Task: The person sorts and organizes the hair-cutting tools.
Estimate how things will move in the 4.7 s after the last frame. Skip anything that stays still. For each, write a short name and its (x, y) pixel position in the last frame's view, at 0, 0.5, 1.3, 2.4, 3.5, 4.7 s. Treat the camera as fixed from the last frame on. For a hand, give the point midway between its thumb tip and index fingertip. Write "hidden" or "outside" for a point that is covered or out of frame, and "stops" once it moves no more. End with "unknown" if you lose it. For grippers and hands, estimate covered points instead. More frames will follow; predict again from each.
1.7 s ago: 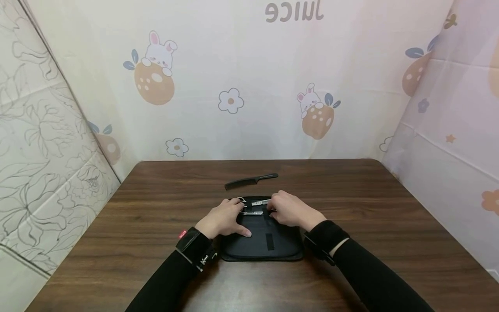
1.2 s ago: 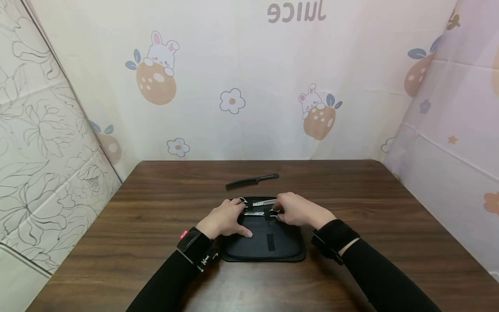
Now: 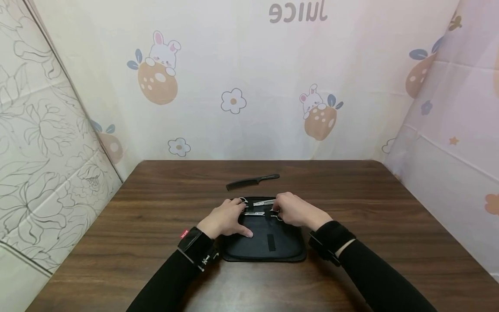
right hand: (285, 214) (283, 214) (281, 219) (281, 227) (281, 221) (265, 186)

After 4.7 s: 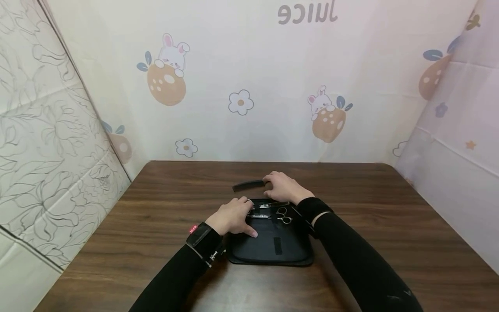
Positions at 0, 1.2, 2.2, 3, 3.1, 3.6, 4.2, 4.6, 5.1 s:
black comb with handle: (260, 184) (265, 186) (272, 191) (275, 192) (276, 192) (276, 191) (279, 192) stops
right hand: (271, 188) (273, 189) (284, 192) (287, 193) (287, 192) (288, 192) (290, 192) (291, 195) (294, 195)

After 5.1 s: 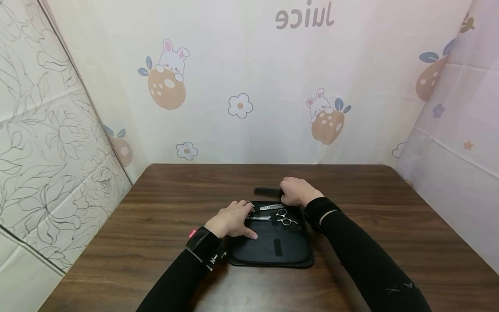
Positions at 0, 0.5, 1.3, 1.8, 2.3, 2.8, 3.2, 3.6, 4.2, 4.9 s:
black comb with handle: (281, 193) (280, 192) (278, 195) (277, 199) (275, 200) (275, 201) (275, 203) (274, 204) (272, 209) (270, 214)
left hand: (263, 224) (263, 224) (263, 223) (263, 223) (262, 224) (262, 224) (262, 224) (261, 230) (258, 232) (264, 213)
right hand: (294, 197) (290, 194) (285, 196) (285, 200) (283, 204) (284, 204) (283, 206) (283, 208) (281, 212) (277, 218)

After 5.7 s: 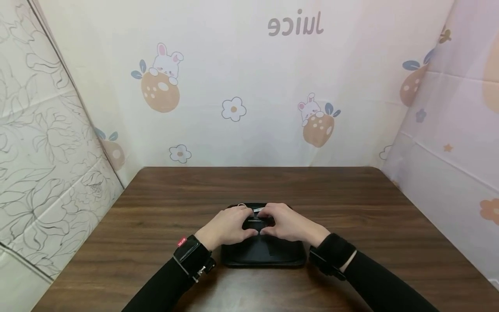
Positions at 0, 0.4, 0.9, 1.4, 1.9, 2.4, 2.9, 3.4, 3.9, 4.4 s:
black comb with handle: (260, 223) (260, 224) (259, 228) (258, 232) (256, 238) (253, 237) (249, 236) (241, 236) (239, 237) (237, 239)
left hand: (262, 227) (259, 230) (258, 231) (252, 236) (252, 241) (249, 239) (246, 239) (238, 240) (235, 241) (234, 243)
right hand: (266, 228) (266, 229) (268, 230) (279, 233) (282, 235) stops

